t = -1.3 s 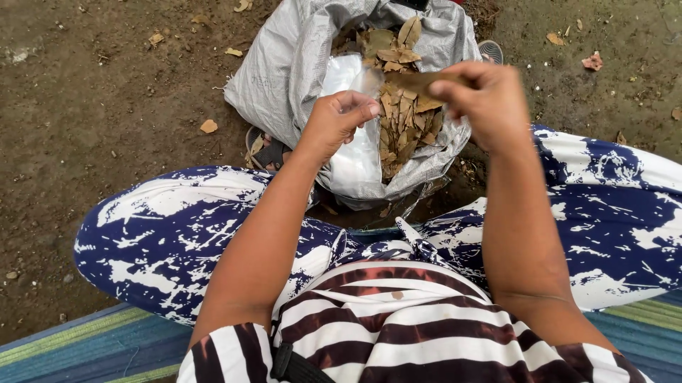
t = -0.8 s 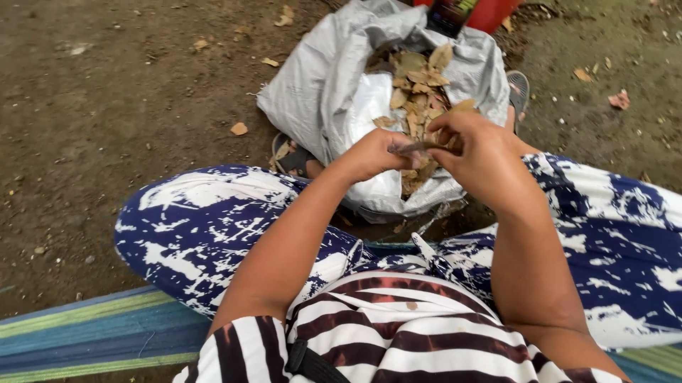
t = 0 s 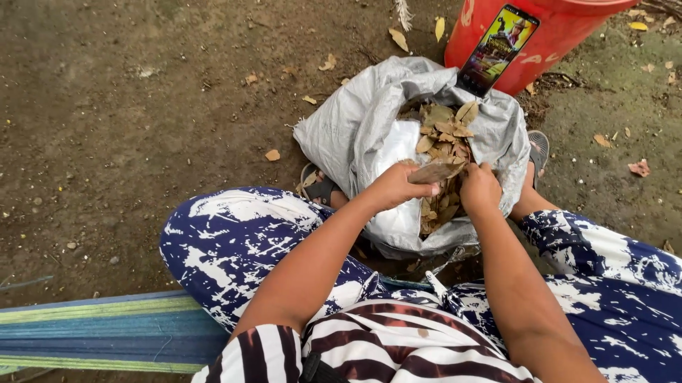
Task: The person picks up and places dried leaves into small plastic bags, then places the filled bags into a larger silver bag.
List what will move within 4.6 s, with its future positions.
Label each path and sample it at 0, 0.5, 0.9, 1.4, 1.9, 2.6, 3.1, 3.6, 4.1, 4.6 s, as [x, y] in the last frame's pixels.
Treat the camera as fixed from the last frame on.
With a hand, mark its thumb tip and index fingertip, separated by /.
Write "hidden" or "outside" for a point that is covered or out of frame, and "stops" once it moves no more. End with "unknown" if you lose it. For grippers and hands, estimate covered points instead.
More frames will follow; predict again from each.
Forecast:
small clear plastic bag: [429, 172] [430, 162] [437, 174] [414, 140] [419, 142] [436, 165] [426, 153] [428, 158] [431, 171] [436, 184]
broad yellow-brown dried leaf: hidden [444, 189] [460, 191] [450, 170] [440, 169] [483, 180] [435, 181] [439, 182] [504, 174] [486, 179]
left hand: [440, 192]/[434, 189] [444, 182]/[440, 172] [456, 193]/[452, 187] [436, 154]/[433, 152] [435, 160]/[419, 172] [454, 179]/[439, 191] [442, 164]/[427, 184] [449, 174]/[446, 170] [447, 192]/[446, 187] [447, 207]/[451, 202]
right hand: [472, 180]/[469, 172] [447, 178]/[448, 168] [460, 183]/[464, 172] [461, 175]/[468, 174] [438, 178]/[441, 177] [495, 161]/[502, 155] [450, 169]/[448, 165] [450, 175]/[451, 173] [527, 168]/[531, 165] [500, 174]/[505, 171]

